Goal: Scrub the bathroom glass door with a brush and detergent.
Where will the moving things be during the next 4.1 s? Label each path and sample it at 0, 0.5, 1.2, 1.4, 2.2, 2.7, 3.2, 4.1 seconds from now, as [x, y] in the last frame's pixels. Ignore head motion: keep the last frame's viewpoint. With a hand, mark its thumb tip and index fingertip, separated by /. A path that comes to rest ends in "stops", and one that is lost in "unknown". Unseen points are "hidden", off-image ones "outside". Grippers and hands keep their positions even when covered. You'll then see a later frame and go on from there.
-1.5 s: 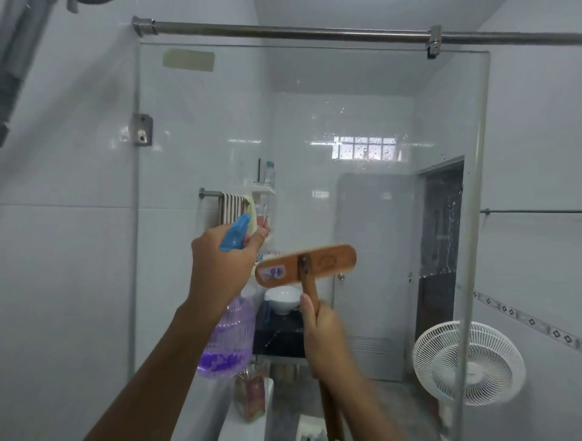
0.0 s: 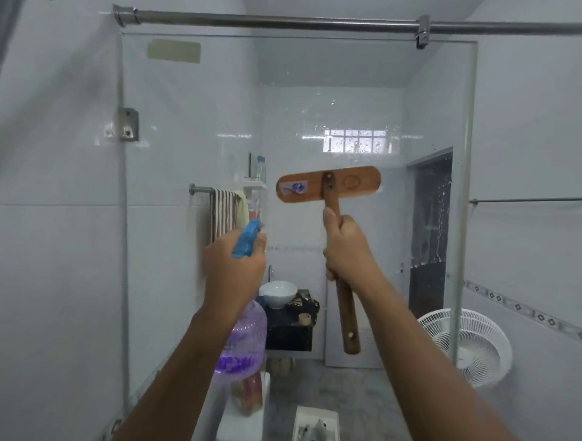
wooden scrub brush: [329, 188] [396, 163] [409, 261] [414, 251] [449, 159] [434, 253] [440, 159] [420, 254]
purple spray bottle with blue nozzle: [245, 323] [304, 319] [322, 323] [328, 332] [369, 322] [373, 332] [376, 309] [363, 336]
left hand: [264, 231]/[259, 236] [337, 227]/[325, 247] [360, 230]/[343, 249] [367, 243]/[352, 255] [391, 234]/[379, 245] [394, 245]/[383, 255] [412, 225]/[393, 241] [386, 242]/[371, 254]
right hand: [327, 208]/[322, 227] [398, 168]/[393, 191] [405, 274]/[397, 294] [412, 262]/[405, 284] [447, 169]/[436, 189] [433, 266]/[428, 286] [441, 168]/[430, 189] [420, 267]/[413, 285]

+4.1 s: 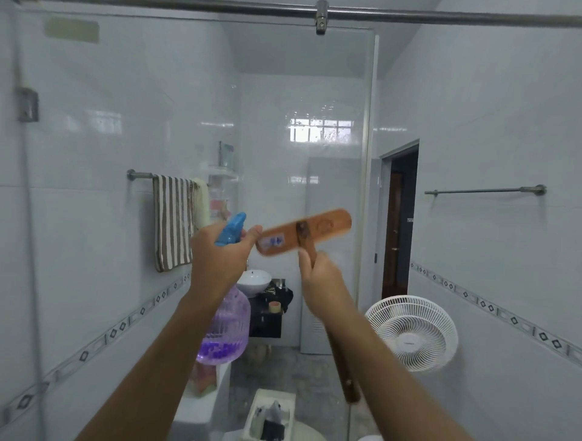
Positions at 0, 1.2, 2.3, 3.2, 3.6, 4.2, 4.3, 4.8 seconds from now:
wooden scrub brush: [305, 236] [158, 133] [80, 122] [67, 206] [109, 129] [172, 155] [183, 125] [181, 133]
purple spray bottle with blue nozzle: [226, 311] outside outside outside outside [29, 317] [46, 307] [56, 300]
left hand: [259, 223]/[248, 235] [50, 194]/[38, 212] outside outside outside [79, 232]/[68, 247] [96, 225]/[88, 235] [116, 211]/[101, 227]
right hand: [301, 249]/[299, 266] [154, 143]/[156, 166] [74, 132]/[77, 154] [54, 224]/[57, 241] [99, 138]/[101, 164] [168, 167]/[166, 190] [184, 136]/[182, 159] [184, 143]/[183, 166]

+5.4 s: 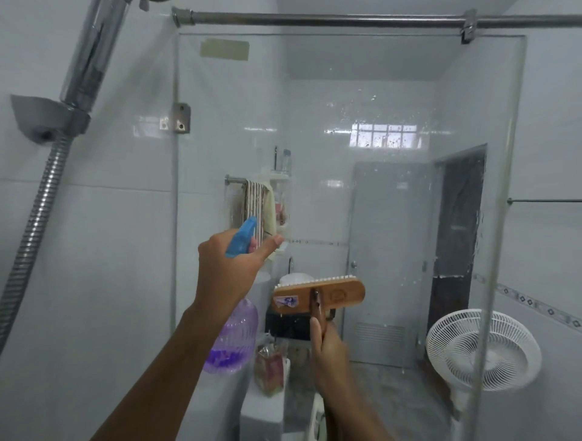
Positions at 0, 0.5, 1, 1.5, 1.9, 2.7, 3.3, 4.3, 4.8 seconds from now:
wooden scrub brush: [317, 300] [343, 199] [432, 235] [465, 251] [469, 249] [436, 389] [440, 403] [459, 286] [415, 267]
purple spray bottle with blue nozzle: [236, 320] [249, 338] [325, 381] [402, 415] [409, 434] outside outside outside outside
left hand: [277, 235]/[257, 250] [283, 248]/[269, 261] [360, 308]/[347, 311] [433, 345]/[415, 351] [437, 351]/[417, 356] [421, 375]/[410, 380] [425, 377]/[412, 378] [402, 354]/[385, 363] [371, 357]/[361, 377]
right hand: [310, 321]/[303, 330] [338, 213]/[331, 233] [426, 245]/[419, 267] [466, 263]/[462, 287] [469, 261]/[462, 283] [440, 412]/[425, 424] [444, 426]/[429, 437] [458, 301]/[456, 323] [414, 280]/[407, 301]

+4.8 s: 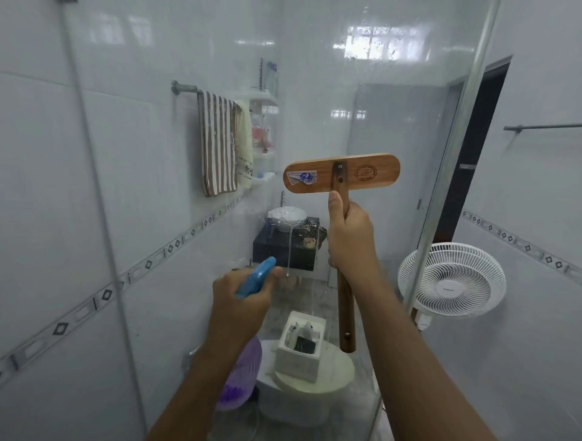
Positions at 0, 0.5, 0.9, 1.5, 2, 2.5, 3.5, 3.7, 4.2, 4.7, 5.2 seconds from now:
wooden scrub brush: [340, 178] [323, 184] [302, 269] [292, 257] [267, 171] [257, 177] [252, 182] [248, 208] [217, 204] [209, 265] [187, 148]
purple spray bottle with blue nozzle: [243, 359] [231, 352] [226, 352] [218, 363] [167, 353] [149, 366] [153, 355] [138, 355] [123, 359] [98, 361] [81, 347]
left hand: [278, 270]/[268, 289] [273, 273]/[260, 283] [256, 276]/[242, 282] [244, 283]/[235, 288] [195, 272]/[192, 289] [192, 277]/[189, 296] [189, 274]/[186, 293] [174, 268]/[166, 292] [154, 273]/[158, 283] [128, 271]/[128, 283] [126, 262]/[122, 273]
right hand: [336, 192]/[328, 216] [318, 198]/[311, 221] [294, 290]/[285, 302] [283, 277]/[275, 287] [261, 183]/[254, 206] [251, 188]/[247, 213] [245, 196]/[241, 219] [238, 226]/[234, 242] [206, 221]/[203, 238] [196, 283]/[193, 294] [181, 161]/[180, 185]

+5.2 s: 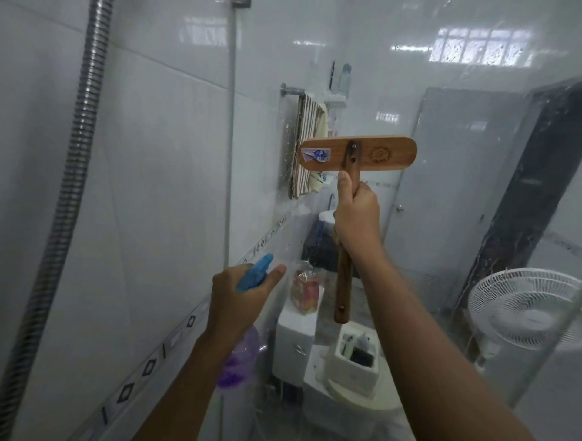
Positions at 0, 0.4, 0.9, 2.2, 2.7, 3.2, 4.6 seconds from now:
wooden scrub brush: [354, 158] [341, 141] [294, 275] [308, 62] [291, 133] [280, 152] [494, 58]
purple spray bottle with blue nozzle: [243, 348] [231, 344] [215, 345] [206, 298] [203, 302] [209, 300] [353, 263]
left hand: [280, 268]/[270, 277] [272, 262]/[262, 271] [242, 256]/[230, 271] [228, 198]/[224, 229] [220, 205]/[217, 230] [230, 202]/[226, 221] [415, 151]/[389, 190]
right hand: [346, 171]/[337, 195] [332, 151]/[321, 178] [285, 293]/[278, 299] [298, 75]/[293, 107] [279, 149]/[271, 173] [267, 164]/[261, 190] [488, 66]/[471, 103]

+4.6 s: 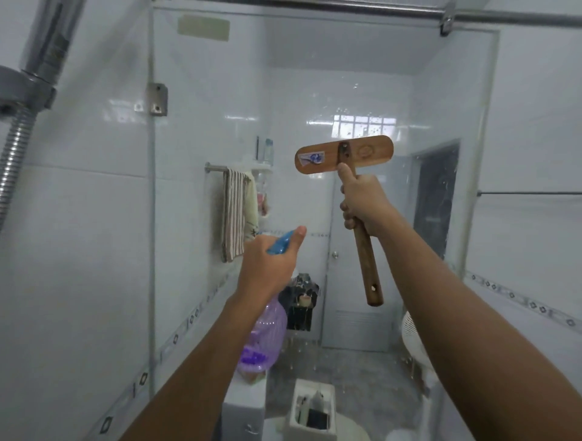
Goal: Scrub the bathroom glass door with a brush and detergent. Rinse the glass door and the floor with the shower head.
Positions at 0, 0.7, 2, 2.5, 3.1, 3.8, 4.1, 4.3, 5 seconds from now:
wooden scrub brush: [345, 158] [339, 205] outside outside outside outside outside hidden hidden
purple spray bottle with blue nozzle: [266, 325] [279, 337] outside outside outside outside outside hidden hidden
left hand: [301, 226]/[291, 255] [294, 243]/[288, 266] outside outside outside outside outside unknown
right hand: [342, 164]/[339, 185] [332, 213]/[331, 239] outside outside outside outside outside outside [91, 138]/[90, 145]

